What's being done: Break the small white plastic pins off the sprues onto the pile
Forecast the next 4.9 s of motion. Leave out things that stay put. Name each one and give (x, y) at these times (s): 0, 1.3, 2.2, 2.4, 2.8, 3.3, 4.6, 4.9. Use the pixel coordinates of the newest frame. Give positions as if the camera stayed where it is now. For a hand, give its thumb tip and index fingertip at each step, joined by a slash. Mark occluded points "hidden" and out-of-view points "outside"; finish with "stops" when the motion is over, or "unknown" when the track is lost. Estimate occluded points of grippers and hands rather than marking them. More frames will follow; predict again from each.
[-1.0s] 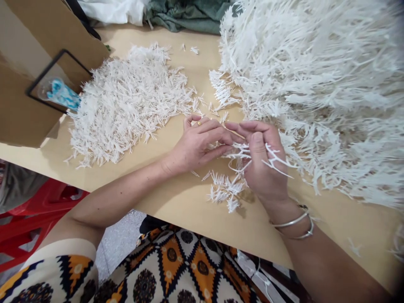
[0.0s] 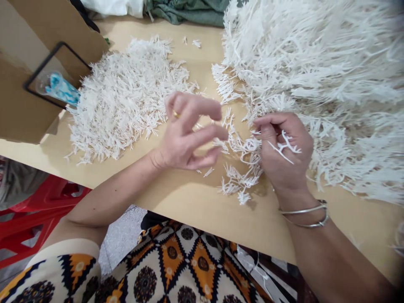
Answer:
white branching plastic sprue: (251, 153) (234, 154) (239, 159) (239, 159) (237, 161) (238, 176) (239, 165) (241, 162)
left hand: (225, 147)/(224, 137) (225, 122)/(222, 128) (227, 125)/(221, 130) (225, 125)/(220, 129) (227, 130)/(224, 132) (203, 113)/(201, 119) (161, 78)/(147, 66) (228, 136)/(228, 128)
right hand: (265, 124)/(254, 124) (221, 148)/(227, 132) unknown

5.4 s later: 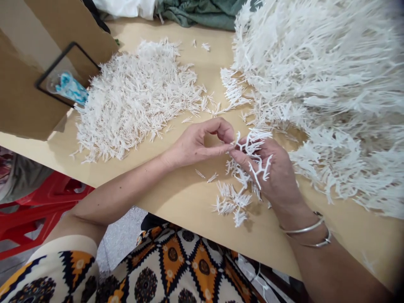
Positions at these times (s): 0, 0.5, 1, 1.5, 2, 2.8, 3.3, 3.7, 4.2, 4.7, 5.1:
white branching plastic sprue: (244, 168) (242, 170) (242, 169) (243, 170) (245, 166) (243, 169) (247, 170) (248, 165) (246, 166) (273, 174) (266, 170)
left hand: (234, 146)/(230, 141) (226, 134)/(231, 127) (237, 140)/(229, 139) (222, 118)/(211, 126) (210, 113)/(211, 107) (233, 131)/(222, 140) (234, 132)/(215, 139) (219, 112)/(210, 127) (211, 110)/(207, 112) (239, 174)/(242, 171) (214, 131)/(221, 128)
right hand: (232, 152)/(237, 147) (231, 149)/(238, 153) (231, 150)/(232, 149) (231, 150)/(238, 157) (241, 144)/(243, 149) (240, 146)/(238, 152) (244, 142)/(250, 157) (249, 142)/(251, 155) (242, 144)/(249, 159) (281, 137)/(271, 154) (266, 133)/(251, 137)

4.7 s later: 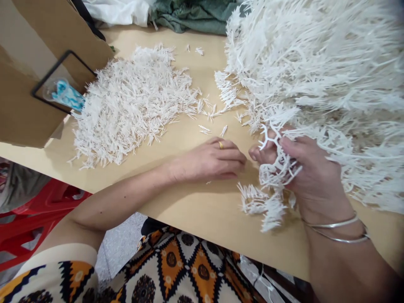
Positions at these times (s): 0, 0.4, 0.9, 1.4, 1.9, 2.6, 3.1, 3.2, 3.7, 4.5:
white branching plastic sprue: (270, 173) (263, 170) (266, 166) (245, 181) (244, 178) (244, 177) (244, 176) (244, 176) (244, 179) (244, 182)
left hand: (237, 175)/(240, 171) (211, 133)/(218, 129) (235, 189)/(231, 181) (234, 146)/(232, 142) (234, 142)/(222, 139) (227, 131)/(218, 136) (230, 137)/(220, 124) (221, 129)/(213, 122) (208, 118)/(210, 115) (216, 121)/(213, 115)
right hand: (276, 137)/(267, 153) (261, 133)/(248, 137) (268, 129)/(254, 127) (235, 153)/(229, 159) (230, 152)/(239, 158) (234, 152)/(240, 159) (235, 150)/(245, 160) (233, 155)/(241, 163) (231, 153)/(243, 164) (229, 157)/(239, 166)

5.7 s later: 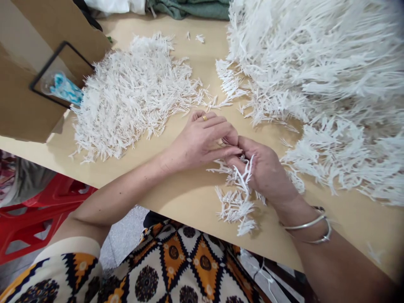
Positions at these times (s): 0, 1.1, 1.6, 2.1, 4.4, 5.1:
white branching plastic sprue: (239, 182) (250, 171) (245, 170) (241, 183) (253, 163) (257, 163)
left hand: (245, 154)/(232, 145) (188, 92)/(188, 91) (234, 134)/(226, 135) (185, 103)/(184, 110) (208, 95)/(211, 94) (258, 141)/(233, 139)
right hand: (223, 155)/(227, 156) (236, 139)/(246, 147) (232, 142)/(238, 149) (226, 151)/(234, 158) (244, 137)/(246, 119) (248, 133)/(253, 130)

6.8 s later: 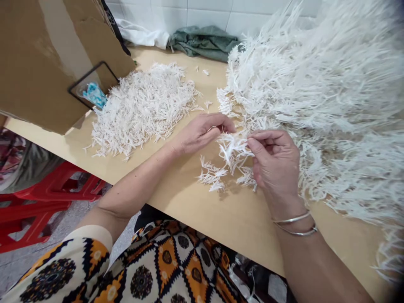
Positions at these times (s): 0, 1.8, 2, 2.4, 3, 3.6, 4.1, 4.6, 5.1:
white branching plastic sprue: (232, 155) hidden (227, 160) (227, 160) (220, 167) (223, 167) (227, 166) (226, 168) (226, 165)
left hand: (217, 130)/(231, 134) (221, 145)/(233, 135) (224, 147)/(224, 142) (224, 154)/(217, 147) (226, 152)/(219, 148) (221, 152)/(229, 142) (222, 151)/(218, 150) (230, 155)/(220, 154) (220, 137)/(212, 143)

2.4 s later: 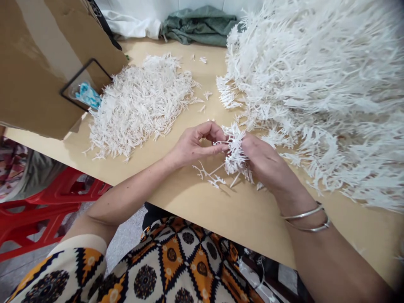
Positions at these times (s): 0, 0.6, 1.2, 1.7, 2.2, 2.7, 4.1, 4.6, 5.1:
white branching plastic sprue: (232, 155) (225, 162) (228, 162) (232, 161) (231, 164) (231, 159) (230, 159) (241, 142) (234, 148)
left hand: (229, 149)/(220, 141) (230, 146)/(222, 142) (225, 147)/(233, 136) (225, 146)/(221, 145) (235, 150)/(224, 149) (223, 131)/(215, 137) (228, 144)/(216, 150) (178, 95)/(171, 99) (230, 140)/(225, 138)
right hand: (238, 143)/(235, 153) (223, 152)/(231, 160) (228, 152)/(239, 161) (232, 146)/(236, 156) (230, 151)/(236, 160) (233, 147)/(239, 156) (228, 144)/(231, 149) (246, 132)/(250, 141) (234, 141)/(236, 144)

